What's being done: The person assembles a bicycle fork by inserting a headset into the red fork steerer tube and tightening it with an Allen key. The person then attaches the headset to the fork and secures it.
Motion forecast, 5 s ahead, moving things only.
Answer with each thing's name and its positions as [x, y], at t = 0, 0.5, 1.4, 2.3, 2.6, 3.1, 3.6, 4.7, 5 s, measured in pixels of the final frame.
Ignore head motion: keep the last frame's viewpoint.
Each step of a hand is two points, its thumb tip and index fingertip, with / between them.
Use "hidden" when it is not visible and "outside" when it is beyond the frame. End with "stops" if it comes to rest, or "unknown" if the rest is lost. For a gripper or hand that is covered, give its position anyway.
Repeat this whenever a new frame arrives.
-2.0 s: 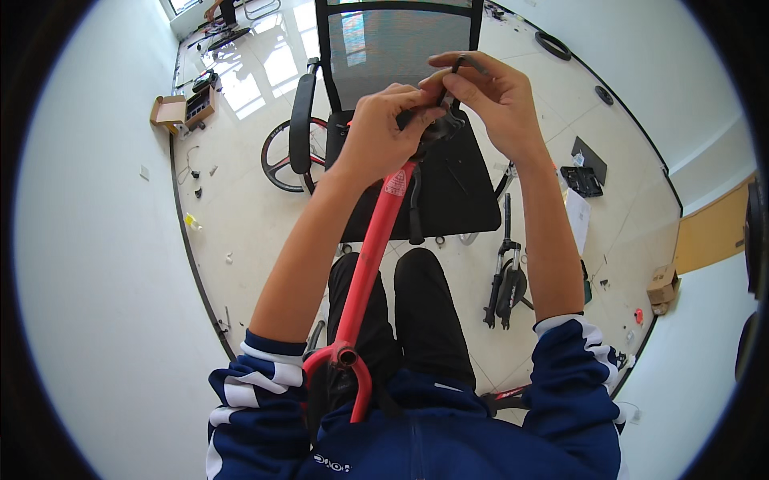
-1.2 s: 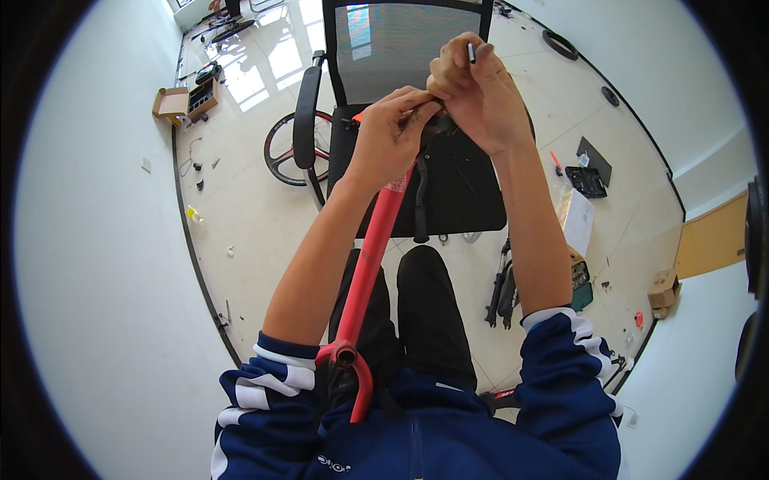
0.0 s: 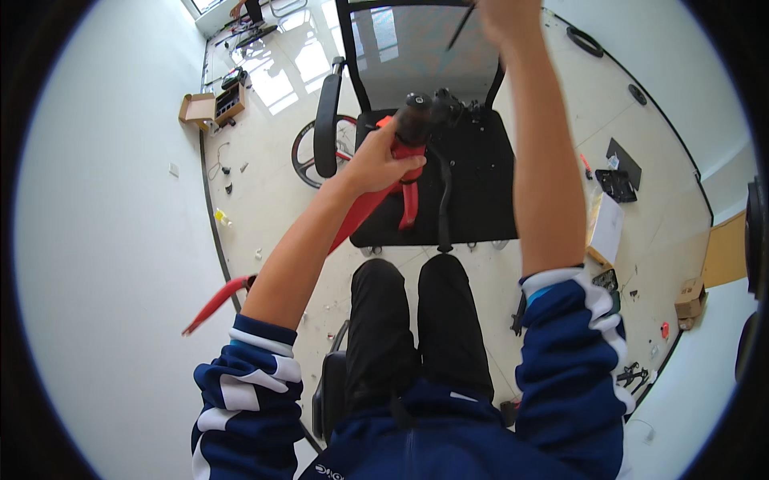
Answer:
red bicycle frame with fork and black stem: [390, 180] [379, 166] [388, 170] [375, 169] [368, 180] [389, 207] [354, 208] [418, 75] [393, 66]
black Allen key: [460, 28] [447, 108] hidden hidden hidden hidden hidden hidden hidden
left hand: [424, 157]/[425, 126] [404, 168]/[393, 139] [413, 175]/[399, 137] [392, 173]/[386, 160] [387, 183]/[379, 170] [404, 207]/[390, 199] [371, 211]/[358, 193] [390, 218]/[365, 185] [423, 194]/[405, 177]
right hand: outside [449, 120]/[449, 100] [409, 152]/[409, 123] [464, 202]/[464, 205] [422, 224]/[432, 203] [430, 194]/[418, 155] [374, 196]/[365, 178] unknown

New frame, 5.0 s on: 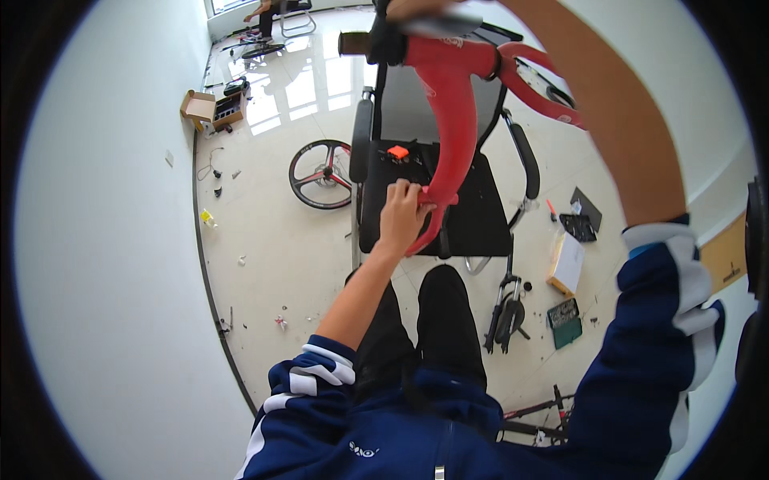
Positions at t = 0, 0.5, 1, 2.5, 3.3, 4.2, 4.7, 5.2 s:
red bicycle frame with fork and black stem: [453, 102] [437, 80] [435, 86] [437, 75] [472, 129] [475, 131] [473, 128] [475, 146]
black Allen key: hidden hidden hidden hidden [455, 25] [452, 33] [451, 26] [487, 14]
left hand: [435, 205]/[423, 189] [385, 98]/[330, 70] [401, 57]/[361, 48] [381, 28]/[337, 46] [431, 97]/[380, 85] [435, 72]/[376, 80] [432, 65]/[377, 73] [458, 47]/[414, 26]
right hand: [403, 13]/[422, 12] [376, 12]/[375, 6] [389, 12]/outside [508, 179]/[507, 179] [468, 31]/[448, 28] [468, 36]/[448, 24] [463, 28]/[441, 23] [468, 19]/[464, 20]

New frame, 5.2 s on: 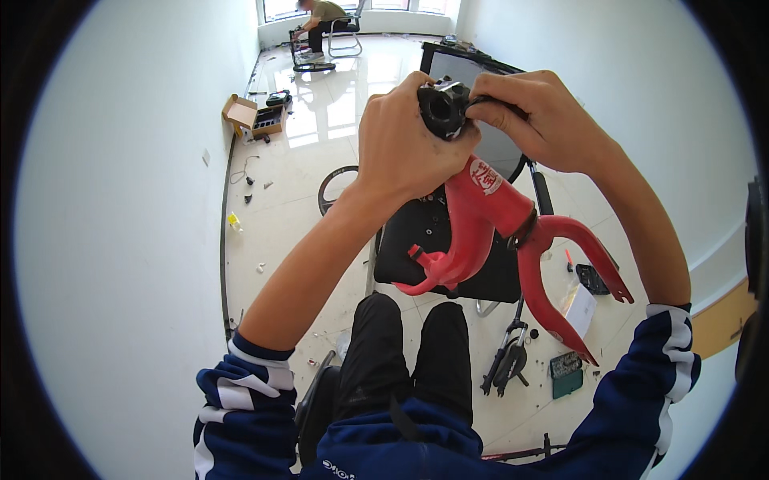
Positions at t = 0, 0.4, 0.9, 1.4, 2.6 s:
red bicycle frame with fork and black stem: [476, 210] [493, 213] [497, 213] [498, 216] [501, 224]
black Allen key: [495, 103] [508, 117] hidden hidden [534, 120]
left hand: [471, 127]/[440, 105] [499, 131]/[471, 109] [501, 139]/[476, 110] [497, 146]/[480, 111] [520, 154]/[491, 123]
right hand: [479, 109]/[478, 107] [498, 123]/[510, 125] [496, 131]/[520, 131] [493, 126]/[529, 133] [507, 60]/[520, 83]

